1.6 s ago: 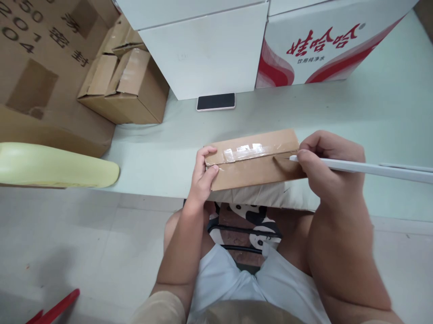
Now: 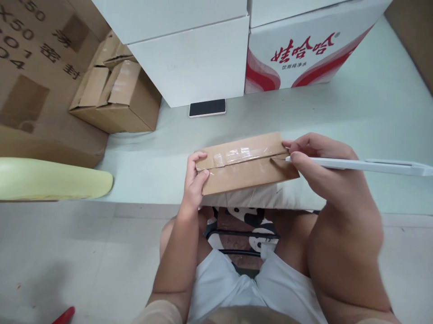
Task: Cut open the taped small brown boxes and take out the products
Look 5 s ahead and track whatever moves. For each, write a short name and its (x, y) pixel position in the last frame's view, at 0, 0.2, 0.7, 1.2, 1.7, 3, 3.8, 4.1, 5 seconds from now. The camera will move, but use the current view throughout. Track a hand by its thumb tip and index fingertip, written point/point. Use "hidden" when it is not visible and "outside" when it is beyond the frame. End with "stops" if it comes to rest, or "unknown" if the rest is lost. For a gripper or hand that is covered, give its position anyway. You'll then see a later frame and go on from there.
white utility knife: (359, 165) (363, 167) (376, 166) (413, 173) (311, 164) (305, 152) stops
left hand: (208, 170)/(204, 157) (209, 170)/(204, 157) (208, 170)/(203, 156) (209, 169)/(204, 155) (209, 167)/(204, 154) (181, 168)/(190, 154) (187, 167)/(207, 161) (189, 173)/(210, 167) (185, 172)/(206, 177)
right hand: (290, 157)/(290, 160) (293, 157)/(291, 161) (301, 153)/(299, 157) (366, 142)/(336, 147) (300, 160)/(303, 150) (286, 160)/(276, 159) (278, 170)/(268, 156) (278, 167)/(270, 156) (274, 162)/(266, 162)

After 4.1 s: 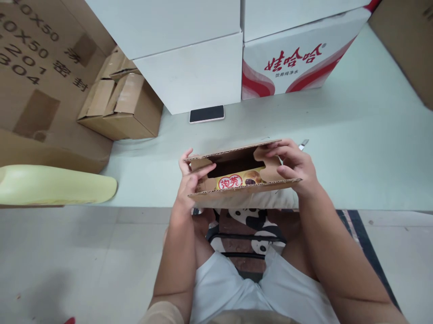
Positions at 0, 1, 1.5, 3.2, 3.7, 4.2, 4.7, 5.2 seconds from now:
left hand: (190, 176)/(210, 170) (187, 175)/(207, 179) (187, 174)/(207, 179) (187, 175)/(206, 179) (185, 177)/(201, 178) (185, 179)/(194, 177) (181, 178)/(193, 176) (180, 177)/(191, 176)
right hand: (273, 168)/(265, 158) (269, 163)/(262, 163) (272, 166)/(255, 176) unknown

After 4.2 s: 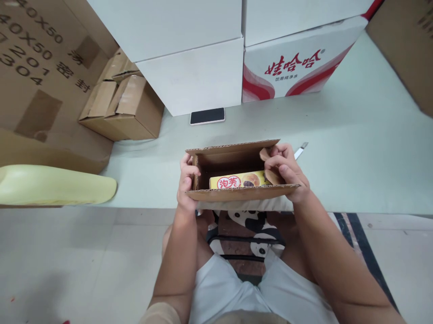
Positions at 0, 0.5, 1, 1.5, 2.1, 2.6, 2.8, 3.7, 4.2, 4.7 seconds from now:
left hand: (185, 180)/(194, 179) (182, 180)/(193, 178) (181, 178)/(191, 177) (181, 180)/(191, 177) (181, 179)/(190, 177) (180, 179)/(190, 176) (180, 178)/(190, 176) (181, 177)/(190, 174) (174, 189)/(188, 176) (178, 196)/(190, 181)
right hand: (280, 167)/(264, 173) (282, 166)/(265, 173) (282, 166)/(265, 172) (282, 166)/(267, 173) (282, 166)/(265, 172) (281, 166)/(266, 173) (280, 166)/(266, 173) (281, 166)/(269, 171) (284, 178)/(271, 173) (302, 169)/(294, 170)

